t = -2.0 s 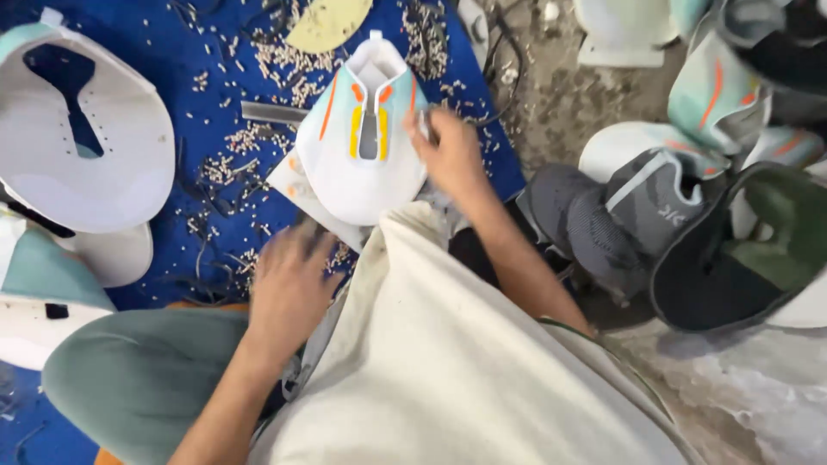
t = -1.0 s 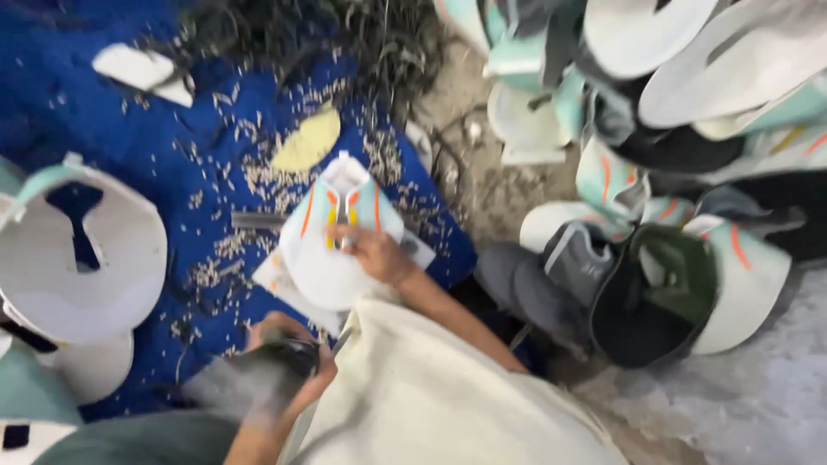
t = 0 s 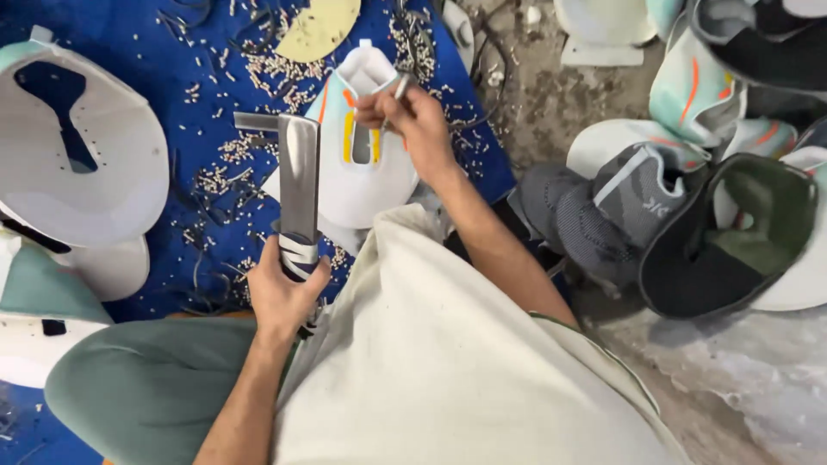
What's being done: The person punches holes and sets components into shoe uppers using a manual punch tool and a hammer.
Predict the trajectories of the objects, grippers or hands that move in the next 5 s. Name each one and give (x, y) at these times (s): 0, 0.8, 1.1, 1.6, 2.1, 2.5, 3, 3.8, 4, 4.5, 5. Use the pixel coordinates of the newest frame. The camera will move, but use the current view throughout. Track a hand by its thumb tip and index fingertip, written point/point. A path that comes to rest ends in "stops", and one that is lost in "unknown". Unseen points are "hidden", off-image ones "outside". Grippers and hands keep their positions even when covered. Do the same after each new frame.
flat metal hammer bar with wrapped handle: (298, 213) (288, 182) (165, 329) (180, 302) (166, 284) (304, 155) (338, 113) (309, 181) (216, 262) (248, 167) (282, 153)
thin metal hole punch: (398, 93) (386, 80) (376, 78) (377, 61) (381, 46) (405, 36) (381, 66) (343, 113) (343, 74) (359, 55) (359, 62)
left hand: (327, 259)/(300, 251) (328, 231)/(299, 221) (330, 252)/(273, 246) (331, 239)/(284, 211) (328, 250)/(272, 202) (333, 215)/(303, 199) (339, 191)/(311, 170) (325, 237)/(297, 227) (297, 265)/(245, 246) (306, 237)/(268, 227) (318, 223)/(283, 212)
right hand: (386, 97)/(376, 103) (375, 76)/(367, 80) (362, 90)/(362, 94) (364, 68)/(366, 74) (368, 45)/(366, 48) (391, 35)/(384, 41) (367, 61)/(362, 57) (333, 124)/(332, 117) (336, 81)/(333, 86) (342, 65)/(338, 67) (340, 67)/(340, 69)

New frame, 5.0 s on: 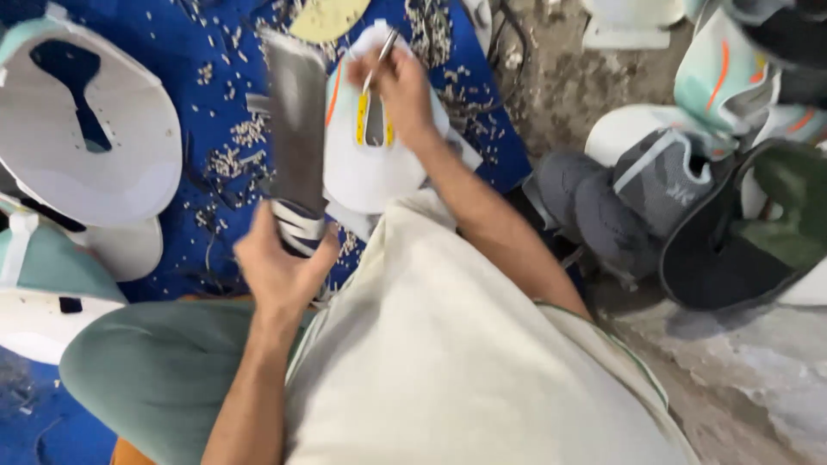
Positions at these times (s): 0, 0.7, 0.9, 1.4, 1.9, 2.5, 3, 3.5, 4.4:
flat metal hammer bar with wrapped handle: (298, 155) (154, 309) (330, 145) (167, 351) (296, 283) (307, 287) stops
thin metal hole punch: (380, 61) (373, 47) (369, 49) (361, 56) (485, 58) (635, 47) (796, 35) (407, 200) hidden
white and mint shoe upper with orange stripes: (641, 124) (641, 124) (641, 124) (641, 124) (641, 124) (672, 118) (712, 65) (333, 106) (380, 125)
left hand: (332, 227)/(298, 214) (325, 228)/(283, 214) (338, 213)/(306, 196) (321, 234)/(263, 210) (303, 303)/(268, 274) (223, 48)/(223, 44) (260, 196)/(258, 192) (373, 200)/(334, 136) (324, 171)/(347, 149)
right hand: (361, 66)/(360, 68) (361, 47)/(362, 50) (359, 75)/(360, 64) (351, 64)/(352, 61) (490, 55)/(478, 39) (624, 116)/(634, 100) (787, 54)/(802, 41) (392, 212)/(390, 186) (432, 141)/(414, 110)

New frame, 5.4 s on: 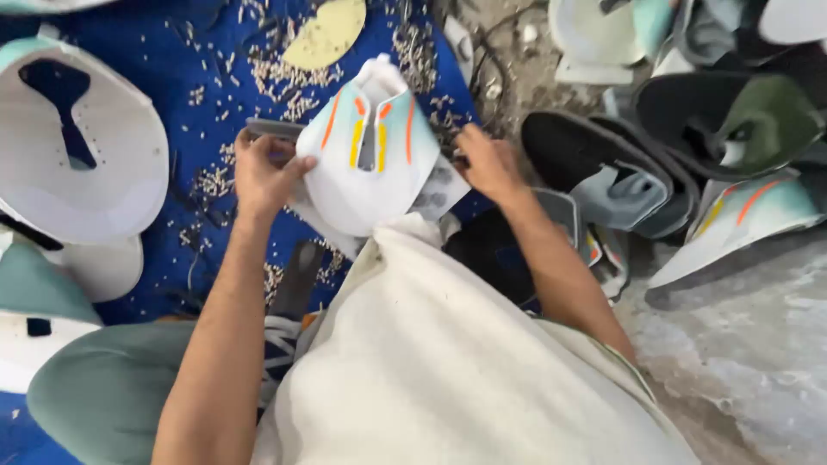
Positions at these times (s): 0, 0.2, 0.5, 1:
flat metal hammer bar with wrapped handle: (289, 310) (289, 310) (289, 310) (297, 293)
thin metal hole punch: hidden hidden (420, 114) (384, 135)
white square punching board: (355, 235) (350, 236) (331, 227) (331, 227)
left hand: (311, 163)/(286, 151) (313, 163)/(290, 161) (297, 232)/(258, 183) (310, 325)/(274, 278)
right hand: (456, 167)/(460, 151) (463, 156)/(467, 143) (410, 123)/(407, 116) (374, 144)/(377, 144)

